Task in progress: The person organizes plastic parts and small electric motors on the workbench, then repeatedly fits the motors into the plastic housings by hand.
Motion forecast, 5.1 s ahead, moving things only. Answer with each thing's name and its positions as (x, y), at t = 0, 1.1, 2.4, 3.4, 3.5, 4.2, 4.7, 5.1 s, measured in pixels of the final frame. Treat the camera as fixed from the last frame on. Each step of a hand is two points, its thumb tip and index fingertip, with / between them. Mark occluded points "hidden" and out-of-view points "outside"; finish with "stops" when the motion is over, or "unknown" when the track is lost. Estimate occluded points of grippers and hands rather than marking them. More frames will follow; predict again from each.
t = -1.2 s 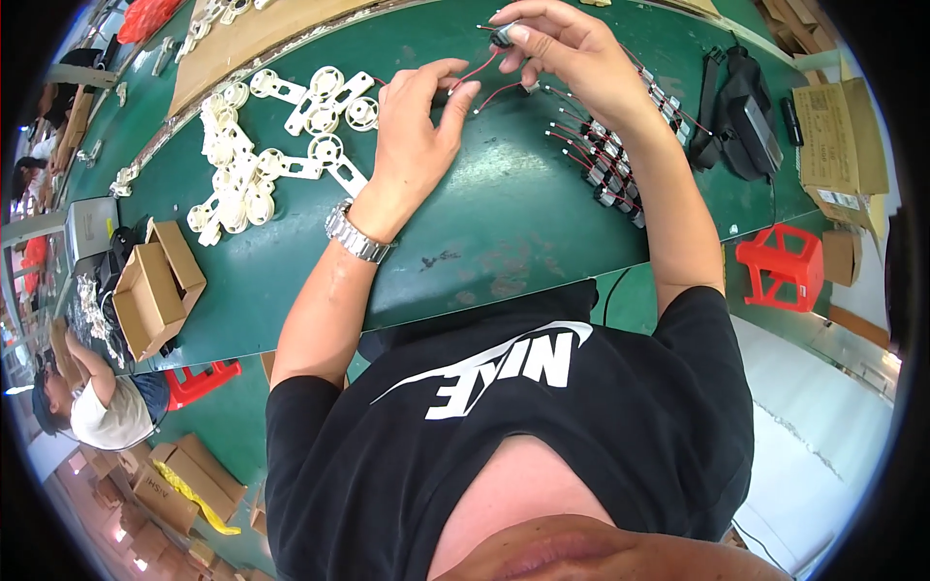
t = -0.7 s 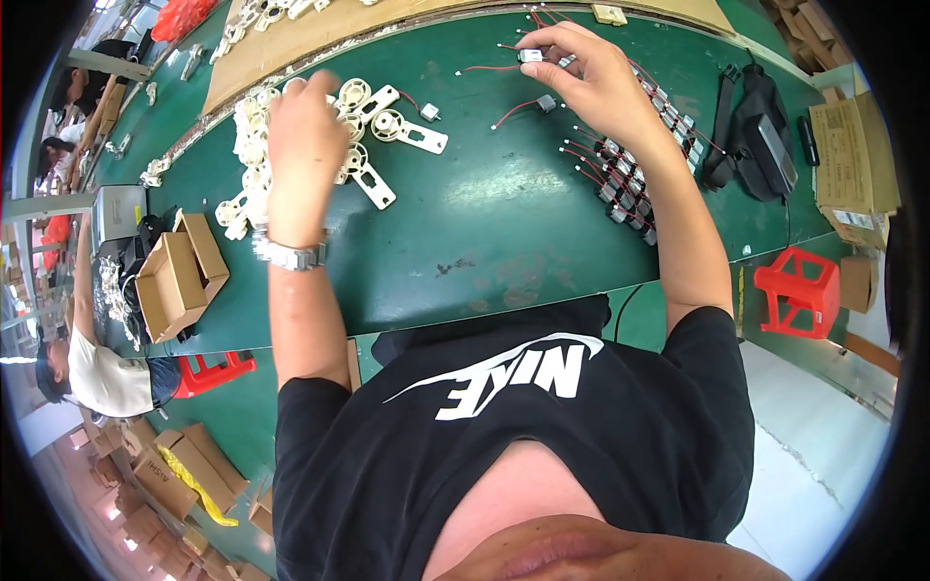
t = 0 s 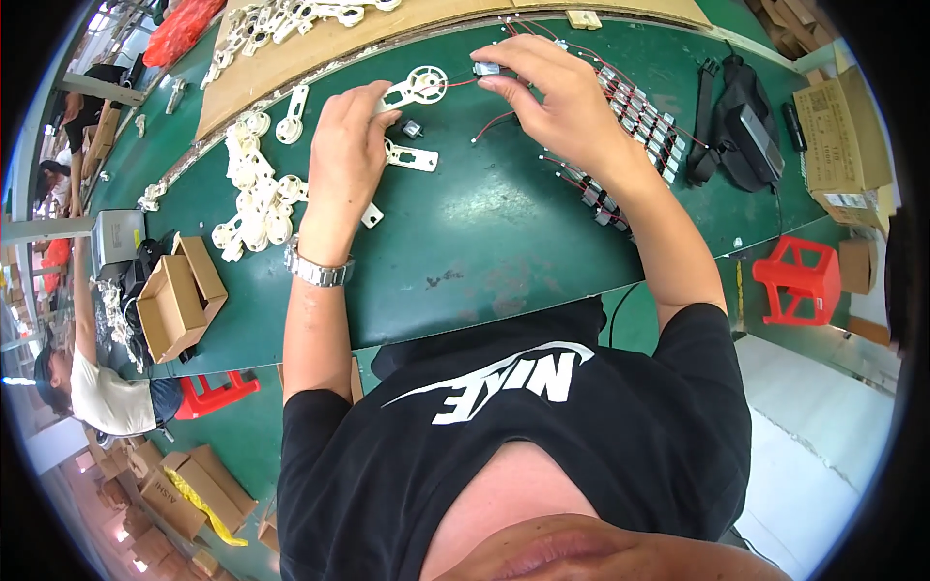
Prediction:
small electric motor with red wire: (487, 68) (466, 106) (462, 142) (453, 111) (455, 112) (476, 116) stops
white plastic motor housing: (411, 90) (440, 113) (421, 119) (428, 120) (428, 122) (444, 124) stops
left hand: (388, 114)/(386, 86) (428, 134)/(429, 108) (408, 129)/(409, 120) (422, 125)/(395, 112) (423, 127)/(395, 114) (434, 131)/(405, 118) stops
right hand: (492, 83)/(484, 59) (479, 114)/(465, 95) (481, 153)/(465, 125) (477, 119)/(459, 107) (475, 121)/(457, 110) (474, 117)/(451, 102) (475, 114)/(452, 102) (465, 111)/(451, 103)

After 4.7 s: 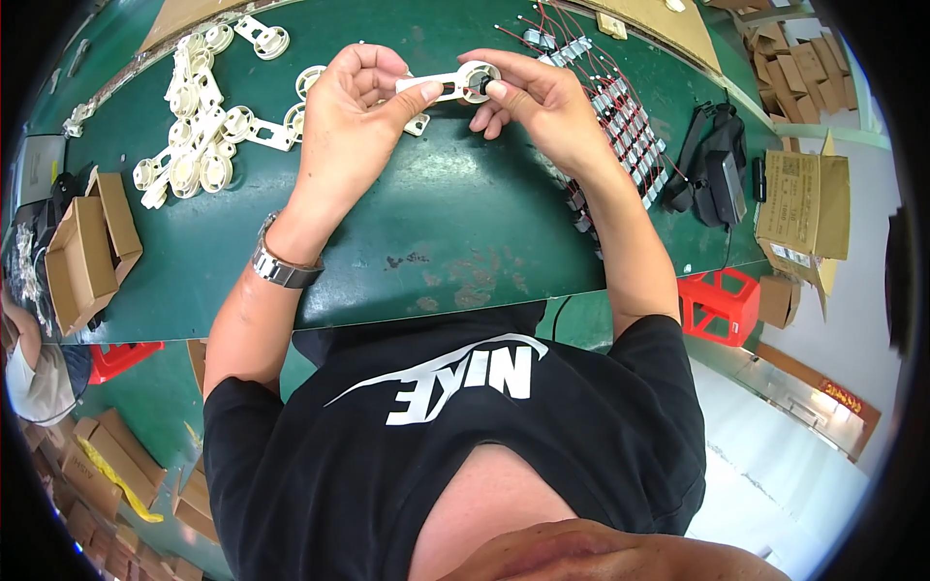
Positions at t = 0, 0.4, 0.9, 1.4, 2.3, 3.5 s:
white plastic motor housing: (452, 84) (452, 85) (464, 86) (463, 83) (457, 5) hidden
left hand: (434, 87)/(406, 69) (435, 89)/(407, 72) (441, 90)/(411, 73) (435, 83)/(404, 66) (309, 65)/(293, 67) (399, 143)/(395, 84)
right hand: (485, 86)/(461, 65) (478, 80)/(461, 65) (481, 84)/(468, 70) (481, 93)/(470, 70) outside (471, 37)/(474, 17)

